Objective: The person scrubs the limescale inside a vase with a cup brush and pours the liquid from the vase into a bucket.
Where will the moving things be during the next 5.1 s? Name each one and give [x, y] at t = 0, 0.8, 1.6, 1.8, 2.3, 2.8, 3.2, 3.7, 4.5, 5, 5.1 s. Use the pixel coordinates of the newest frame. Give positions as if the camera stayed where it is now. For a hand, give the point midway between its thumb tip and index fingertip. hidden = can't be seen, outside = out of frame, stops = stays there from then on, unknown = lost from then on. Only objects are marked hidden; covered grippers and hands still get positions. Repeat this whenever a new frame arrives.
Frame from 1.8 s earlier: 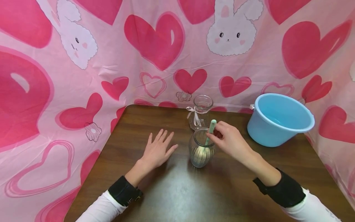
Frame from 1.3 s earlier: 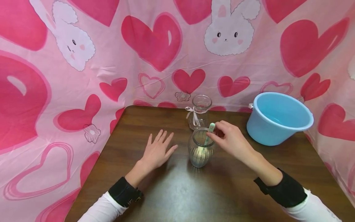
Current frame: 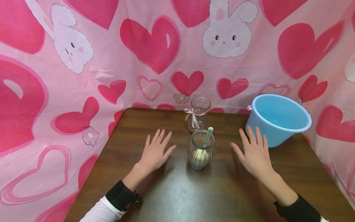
green-handled sponge cup brush: [205, 146] [205, 146] [205, 146] [205, 146] [205, 145] [205, 142] [205, 144] [213, 137] [210, 138] stops
right hand: [235, 139] [237, 139] [234, 129] [225, 126] [203, 136] [205, 134] [205, 136] [217, 122] [215, 128] [218, 125] [214, 128]

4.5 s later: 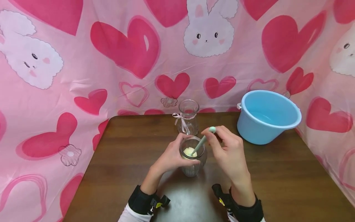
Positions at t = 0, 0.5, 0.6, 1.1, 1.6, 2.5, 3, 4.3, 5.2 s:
right hand: [202, 136] [204, 134] [200, 137] [201, 137] [199, 137] [197, 136] [198, 135] [191, 137] [194, 133]

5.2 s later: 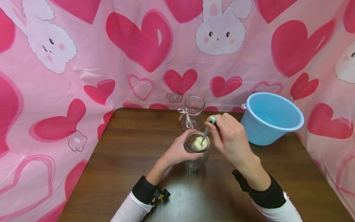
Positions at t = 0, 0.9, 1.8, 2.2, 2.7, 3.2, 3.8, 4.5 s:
green-handled sponge cup brush: [205, 134] [204, 142] [202, 141] [203, 134] [202, 136] [198, 142] stops
right hand: [205, 126] [204, 130] [201, 129] [202, 116] [201, 118] [196, 128] [200, 128] [200, 127]

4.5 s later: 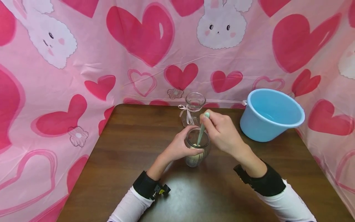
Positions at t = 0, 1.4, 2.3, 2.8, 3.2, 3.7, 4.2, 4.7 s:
green-handled sponge cup brush: [200, 137] [208, 128] [206, 128] [199, 135] [199, 132] [205, 128] [202, 133] [203, 134]
right hand: [201, 122] [217, 112] [214, 114] [202, 124] [198, 124] [205, 119] [200, 126] [200, 127]

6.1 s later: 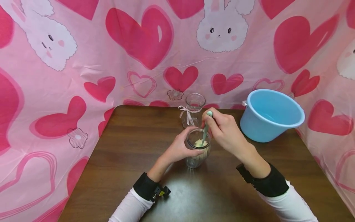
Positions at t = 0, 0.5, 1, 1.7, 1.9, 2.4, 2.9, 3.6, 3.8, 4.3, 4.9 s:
green-handled sponge cup brush: [205, 134] [206, 135] [207, 134] [207, 136] [210, 132] [207, 137] [206, 139] [201, 141] [200, 142] [201, 135] [207, 130]
right hand: [202, 121] [204, 121] [205, 118] [210, 118] [213, 114] [209, 121] [208, 123] [202, 127] [201, 128] [204, 121] [216, 118]

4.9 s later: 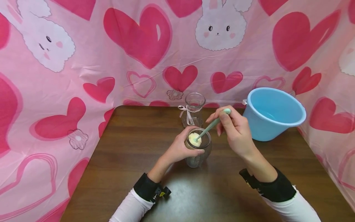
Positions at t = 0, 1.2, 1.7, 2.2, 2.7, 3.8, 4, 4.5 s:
green-handled sponge cup brush: [207, 129] [206, 133] [207, 134] [207, 133] [204, 138] [201, 141] stops
right hand: [216, 117] [206, 125] [205, 128] [204, 126] [201, 125] stops

